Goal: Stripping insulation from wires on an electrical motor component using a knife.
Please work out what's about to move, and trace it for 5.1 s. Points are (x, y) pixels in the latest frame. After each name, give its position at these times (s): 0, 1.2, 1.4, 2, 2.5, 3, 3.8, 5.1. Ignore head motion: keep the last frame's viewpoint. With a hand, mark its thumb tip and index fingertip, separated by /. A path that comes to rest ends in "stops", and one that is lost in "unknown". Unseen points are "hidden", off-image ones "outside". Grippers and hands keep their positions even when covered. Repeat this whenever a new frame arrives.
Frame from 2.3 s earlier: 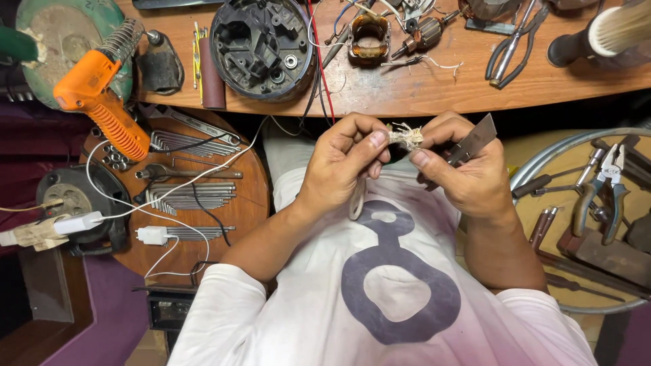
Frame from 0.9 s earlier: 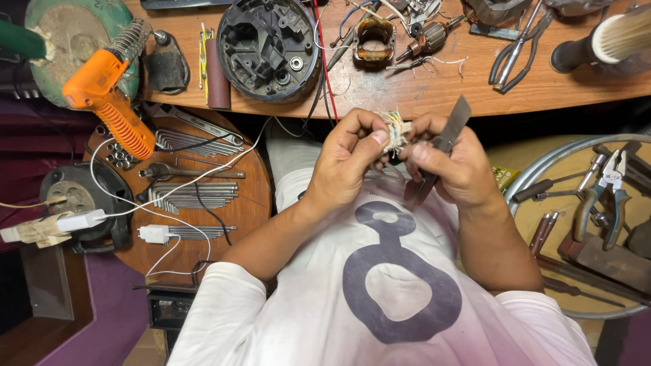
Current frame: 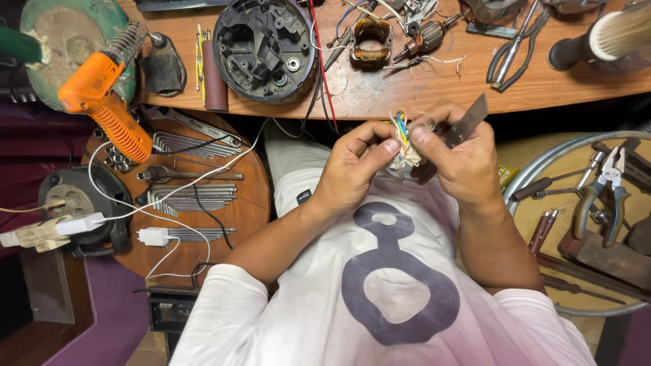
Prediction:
braided electrical cord with frayed end and colored wires: (403, 147) (421, 157) (409, 140) (404, 133) (409, 148) (414, 141) (425, 140) (416, 130)
knife with dark red handle: (452, 137) (483, 134) (484, 128) (469, 149) (485, 132) (486, 137) (491, 133) (512, 134)
left hand: (398, 146)/(401, 136) (396, 154)/(412, 150) (398, 132)/(400, 135) (396, 144)/(408, 130) (365, 169)/(371, 146) (410, 145)/(417, 137) (424, 147)/(425, 142) (401, 154)/(402, 142)
right hand: (411, 129)/(415, 123) (433, 128)/(440, 120) (422, 137)/(444, 127) (424, 140)/(445, 144) (452, 122)/(450, 102) (446, 130)/(435, 125) (439, 128)/(436, 122) (476, 117)/(482, 103)

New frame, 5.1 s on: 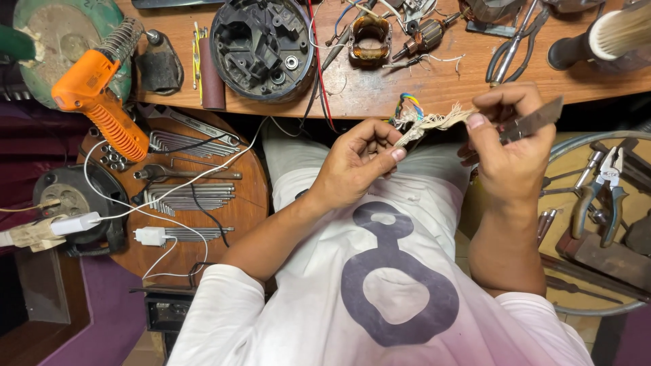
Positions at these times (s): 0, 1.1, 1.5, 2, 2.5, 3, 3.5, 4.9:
braided electrical cord with frayed end and colored wires: (415, 129) (408, 128) (400, 125) (389, 118) (386, 117) (387, 117) (391, 116) (399, 124)
knife with dark red handle: (512, 133) (450, 133) (448, 133) (425, 142) (410, 141) (413, 135) (427, 132) (438, 139)
left hand: (400, 154)/(401, 141) (392, 144)/(401, 138) (393, 146)/(395, 137) (378, 127)/(379, 119) (376, 127)/(377, 118) (379, 130)/(378, 125) (383, 129)/(384, 126) (382, 131)/(387, 128)
right hand: (475, 116)/(482, 103) (416, 134)/(422, 134) (409, 130)/(412, 135) (436, 140)/(433, 122) (410, 146)/(402, 130) (409, 138)/(403, 125) (418, 130)/(412, 124) (402, 133)/(407, 131)

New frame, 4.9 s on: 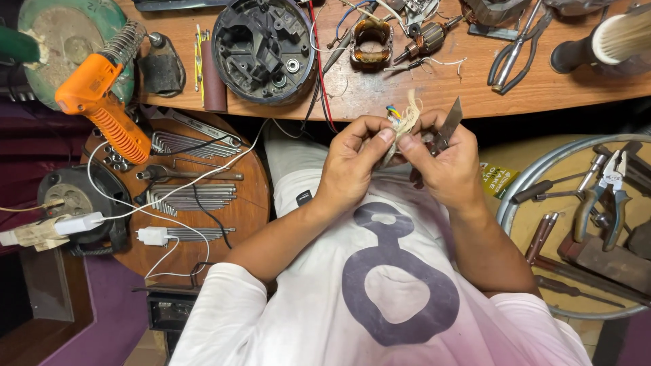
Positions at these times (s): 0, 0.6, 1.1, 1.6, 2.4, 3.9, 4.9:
braided electrical cord with frayed end and colored wires: (401, 127) (392, 126) (388, 123) (393, 139) (409, 129) (395, 120) (395, 126)
knife with dark red handle: (439, 142) (440, 149) (412, 147) (495, 116) (457, 135) (450, 149) (455, 146)
left hand: (384, 134)/(389, 131) (380, 128)/(382, 125) (378, 128)/(379, 124) (384, 144)/(383, 146) (397, 136)/(400, 132) (386, 135)/(385, 124) (385, 140)/(387, 133)
right hand: (403, 136)/(409, 134) (450, 140)/(428, 113) (411, 152)/(405, 135) (495, 95)/(501, 80) (418, 127)/(422, 130) (412, 133)/(423, 115) (417, 139)/(422, 146)

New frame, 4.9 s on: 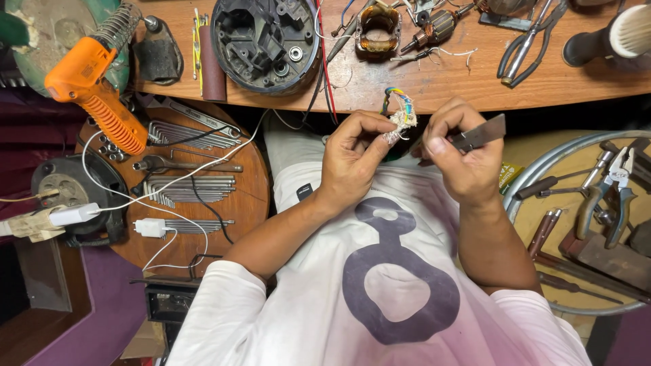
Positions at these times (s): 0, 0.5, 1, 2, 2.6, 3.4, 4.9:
braided electrical cord with frayed end and colored wires: (402, 120) (400, 114) (396, 117) (395, 123) (407, 137) (398, 157) (426, 141)
knife with dark red handle: (464, 141) (456, 175) (439, 175) (449, 131) (459, 128) (452, 133) (514, 125)
left hand: (391, 134)/(393, 127) (386, 124)/(387, 117) (386, 126)/(387, 119) (382, 133)/(382, 129) (412, 154)/(400, 131) (388, 142)/(393, 146) (408, 148)/(420, 125)
right hand: (424, 134)/(429, 141) (420, 195)/(424, 188) (403, 182)/(407, 182) (412, 118)/(419, 113) (422, 118)/(448, 127) (407, 135)/(403, 124) (477, 108)/(483, 104)

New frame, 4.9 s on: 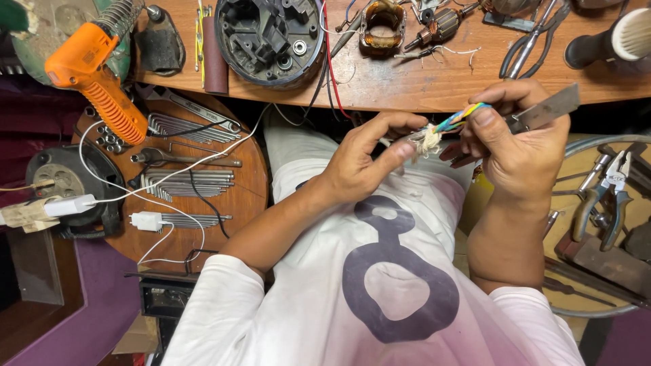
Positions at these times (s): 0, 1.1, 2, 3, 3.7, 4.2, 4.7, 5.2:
braided electrical cord with frayed end and colored wires: (428, 138) (427, 130) (357, 101) (375, 90) (391, 100) (388, 110) (399, 99) (404, 112)
knife with dark red handle: (517, 123) (443, 149) (423, 171) (386, 143) (412, 105) (409, 114) (434, 146) (416, 135)
left hand: (410, 146)/(422, 123) (406, 140)/(429, 118) (372, 94)/(380, 81) (380, 69)/(399, 58) (366, 103)/(385, 88) (393, 135)/(367, 104) (387, 110)/(391, 92) (382, 120)/(392, 108)
right hand: (479, 106)/(485, 102) (424, 153)/(439, 146) (448, 161)/(413, 135) (376, 146)/(376, 127) (401, 115)/(409, 95) (411, 122)/(404, 91) (445, 151)/(422, 93) (411, 142)/(412, 101)

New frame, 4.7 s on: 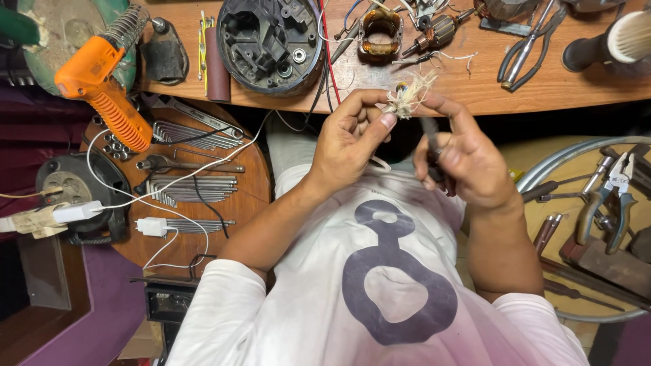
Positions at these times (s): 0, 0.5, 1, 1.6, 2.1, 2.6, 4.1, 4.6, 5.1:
braided electrical cord with frayed end and colored wires: (401, 105) (406, 118) (395, 125) (397, 120) (400, 117) (400, 122) (405, 117) (394, 101) (410, 121)
knife with dark red handle: (434, 150) (418, 140) (432, 133) (418, 131) (420, 127) (433, 126) (453, 130) (443, 131) (420, 142)
left hand: (389, 116)/(393, 98) (384, 125)/(394, 114) (364, 110)/(394, 100) (408, 138)/(405, 113) (406, 130)/(401, 124) (393, 133)/(388, 128) (401, 127)/(400, 106) (378, 111)/(383, 97) (385, 120)/(387, 105)
right hand: (445, 155)/(423, 99) (412, 147)/(414, 107) (415, 137)/(393, 130) (408, 134)/(406, 114) (413, 139)/(430, 109) (424, 137)/(443, 108) (413, 128)/(414, 118) (446, 143)/(449, 97) (418, 154)/(423, 103)

